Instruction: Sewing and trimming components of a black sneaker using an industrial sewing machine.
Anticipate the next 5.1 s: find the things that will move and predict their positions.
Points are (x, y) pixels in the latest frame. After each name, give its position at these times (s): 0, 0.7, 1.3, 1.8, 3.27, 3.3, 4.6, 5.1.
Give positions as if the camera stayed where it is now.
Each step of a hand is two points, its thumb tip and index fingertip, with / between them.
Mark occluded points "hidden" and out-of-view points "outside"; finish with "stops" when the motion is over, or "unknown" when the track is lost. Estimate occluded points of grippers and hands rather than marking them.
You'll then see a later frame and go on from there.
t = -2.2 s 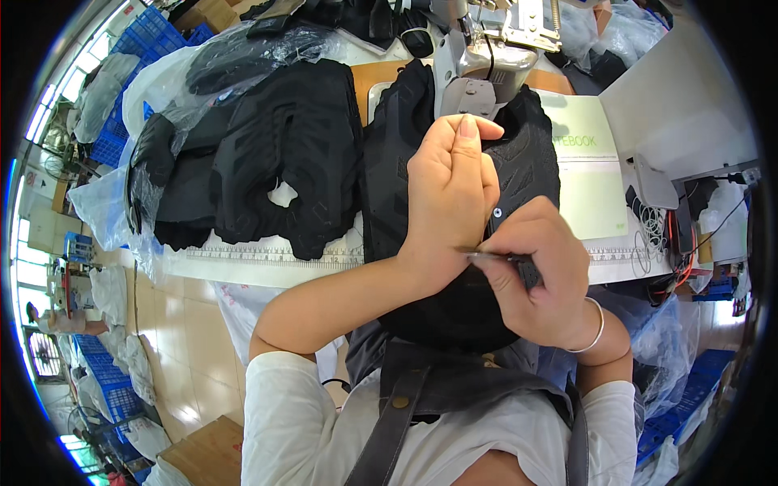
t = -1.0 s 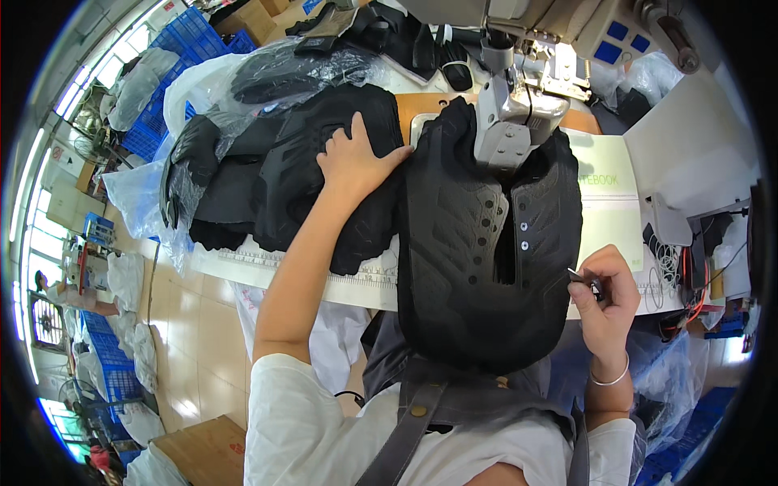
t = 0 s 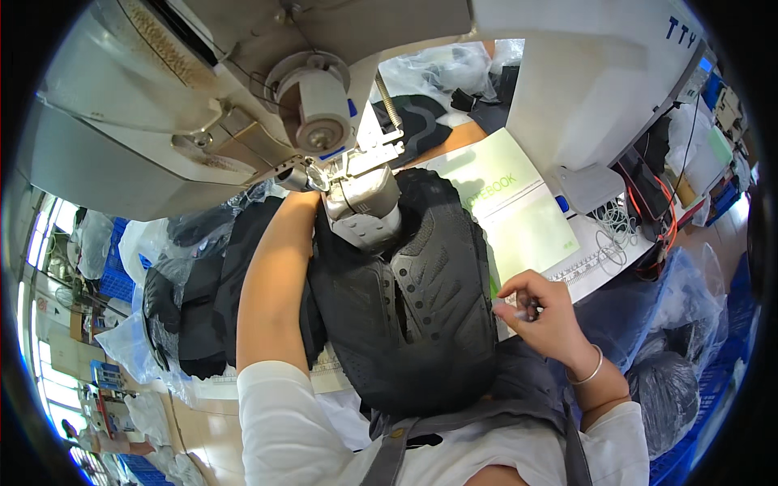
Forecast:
metal thread snips: (523, 312) (507, 289) (485, 236) (516, 219) (512, 221) (513, 217) (500, 180) (489, 169)
black sneaker upper: (413, 350) (419, 345) (420, 351) (410, 333) (389, 290) (388, 287) (371, 227) (368, 215)
left hand: (331, 150)/(329, 139) (369, 340)/(313, 298) (313, 344)/(366, 322) (338, 287)/(355, 269) (320, 249)/(326, 239) (319, 247)/(326, 237) (315, 212)/(317, 199) (306, 186)/(311, 164)
right hand: (501, 308)/(507, 291) (465, 305)/(484, 237) (477, 252)/(445, 231) (475, 241)/(465, 213) (467, 236)/(465, 202) (466, 237)/(465, 201) (463, 178)/(454, 177) (450, 171)/(447, 170)

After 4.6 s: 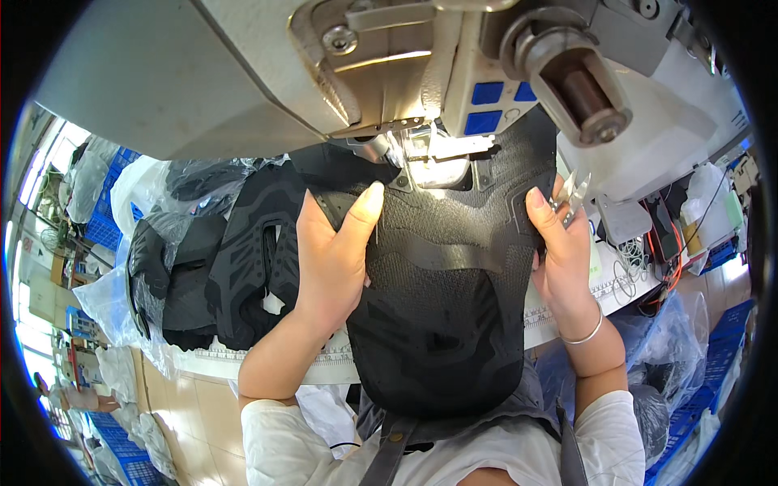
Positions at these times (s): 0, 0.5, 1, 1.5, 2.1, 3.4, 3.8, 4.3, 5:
metal thread snips: (568, 199) (561, 186) (555, 193) (552, 234) (552, 224) (560, 190) (558, 198) (550, 220) (562, 198)
black sneaker upper: (440, 219) (439, 204) (425, 208) (425, 213) (419, 224) (432, 217) (432, 217) (431, 226) (410, 243)
left hand: (375, 188)/(376, 174) (367, 157)/(372, 133) (350, 140)/(366, 136) (338, 268)/(380, 269) (415, 237)/(424, 265) (383, 199)/(387, 230) (376, 197)/(390, 238) (383, 206)/(412, 237) (367, 232)/(394, 223)
right hand: (536, 188)/(521, 184) (525, 178)/(516, 176) (519, 183)/(518, 200) (517, 231)/(509, 263) (544, 186)/(533, 178) (517, 202)/(510, 177) (520, 208)/(509, 182) (507, 228)/(502, 200) (535, 205)/(526, 194)

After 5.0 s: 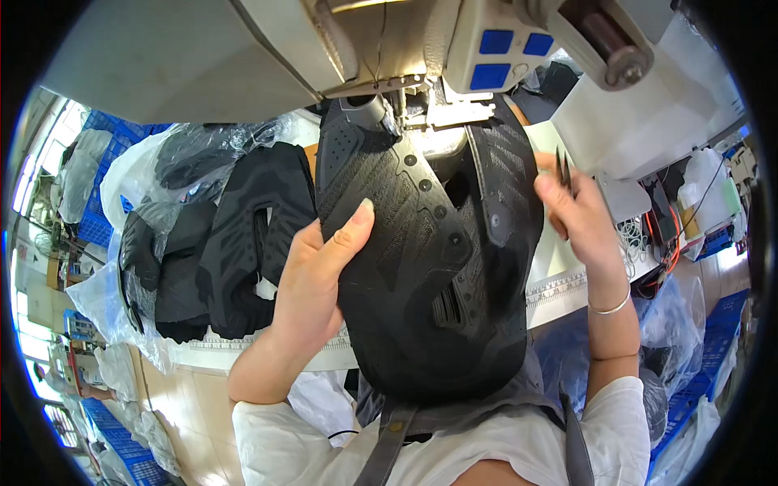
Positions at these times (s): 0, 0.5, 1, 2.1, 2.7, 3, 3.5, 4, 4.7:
metal thread snips: (564, 174) (595, 213) (579, 175) (554, 130) (525, 121) (566, 182) (525, 238) (542, 268) (573, 224)
black sneaker upper: (407, 219) (391, 207) (378, 180) (350, 157) (208, 171) (194, 219) (259, 195) (263, 205) (263, 205)
black sneaker upper: (444, 352) (444, 352) (444, 352) (444, 352) (444, 352) (444, 352) (444, 352) (448, 339) (527, 344)
left hand: (362, 208)/(391, 198) (361, 225)/(369, 218) (352, 197)/(361, 192) (343, 132)/(346, 132) (170, 130)/(171, 105) (120, 230)/(116, 200) (228, 221)/(204, 201) (415, 314)/(363, 232) (408, 342)/(439, 395)
right hand: (536, 180)/(526, 169) (552, 209)/(543, 189) (549, 169)/(528, 156) (528, 116)/(521, 130) (504, 93)/(484, 98) (546, 163)/(525, 164) (502, 247)/(515, 204) (516, 285)/(504, 257) (566, 234)/(511, 207)

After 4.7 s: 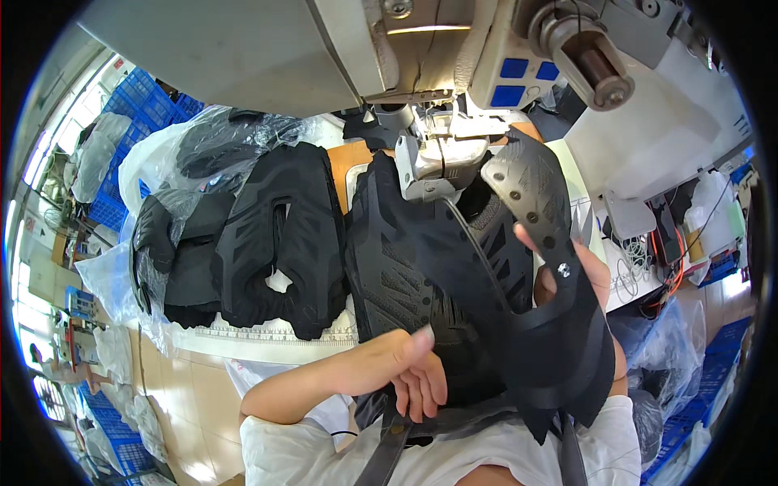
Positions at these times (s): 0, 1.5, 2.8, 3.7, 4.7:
metal thread snips: (581, 233) (587, 201) (584, 197) (570, 147) (551, 248)
black sneaker upper: (535, 334) (468, 263) (462, 231) (454, 182) (446, 193)
left hand: (419, 335)/(443, 391) (391, 209)/(397, 181) (395, 184)/(404, 179) (370, 116)/(380, 109) (461, 225)/(469, 244)
right hand: (575, 242)/(525, 215) (553, 199)/(546, 177) (549, 194)/(541, 176) (537, 146)/(528, 135) (514, 250)/(495, 268)

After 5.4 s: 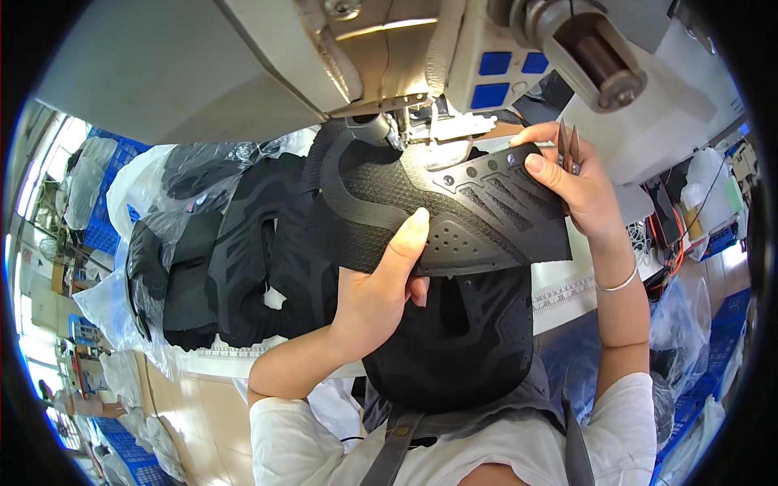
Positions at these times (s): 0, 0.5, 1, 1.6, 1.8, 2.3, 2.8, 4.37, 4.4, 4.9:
metal thread snips: (568, 152) (567, 151) (568, 167) (560, 214) (559, 240) (574, 203) (605, 222) (547, 121) (541, 136) (525, 223)
black sneaker upper: (432, 200) (437, 198) (441, 202) (433, 216) (427, 226) (424, 226) (393, 207) (327, 161) (310, 162) (205, 250)
left hand: (414, 217)/(423, 238) (401, 201)/(405, 224) (379, 184)/(388, 210) (419, 220)/(445, 233) (436, 250)/(450, 244) (374, 241)/(393, 223) (355, 213)/(366, 214) (294, 102)/(299, 93) (279, 99)/(282, 86) (158, 246)/(165, 223)
right hand: (530, 156)/(516, 144) (528, 154)/(514, 140) (526, 172)/(516, 155) (518, 220)/(511, 190) (517, 245)/(501, 207) (556, 193)/(543, 182) (566, 213)/(554, 192) (523, 115)/(507, 117) (523, 105)/(498, 104) (499, 239)/(513, 187)

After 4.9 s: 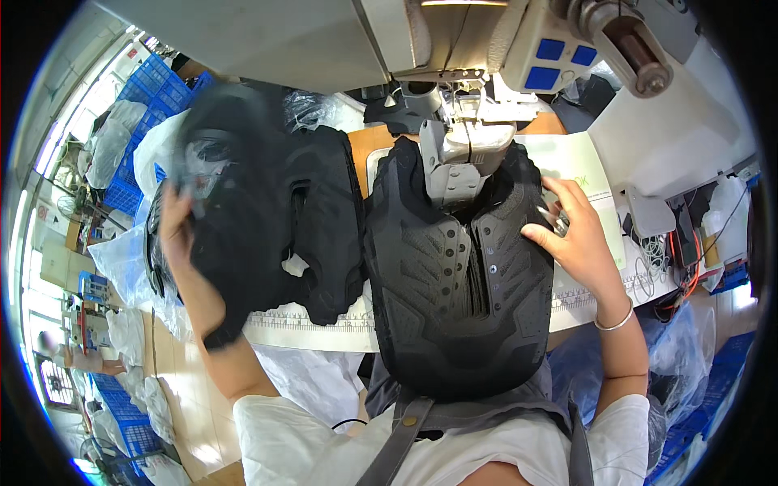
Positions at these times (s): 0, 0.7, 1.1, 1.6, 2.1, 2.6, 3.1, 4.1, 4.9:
metal thread snips: (554, 219) (584, 213) (603, 236) (597, 222) (602, 214) (606, 209) (603, 225) (603, 193) (596, 153)
black sneaker upper: (237, 207) (308, 175) stops
black sneaker upper: (468, 328) (475, 329) (476, 328) (529, 325) (549, 333) (485, 246) (485, 266) (483, 207) (486, 160)
left hand: (187, 199)/(198, 178) (444, 317)/(437, 234) (444, 317)/(436, 231) (406, 282)/(458, 328) (448, 285)/(503, 292) (419, 199)/(445, 180) (417, 214)/(425, 186) (420, 151)/(425, 152) (412, 97)/(413, 84)
right hand: (527, 231)/(546, 183) (554, 207)/(561, 184) (568, 231)/(580, 212) (577, 228)/(551, 199) (589, 211)/(572, 236) (583, 205)/(568, 177) (574, 220)/(566, 189) (573, 176)/(571, 155) (567, 140)/(562, 129)

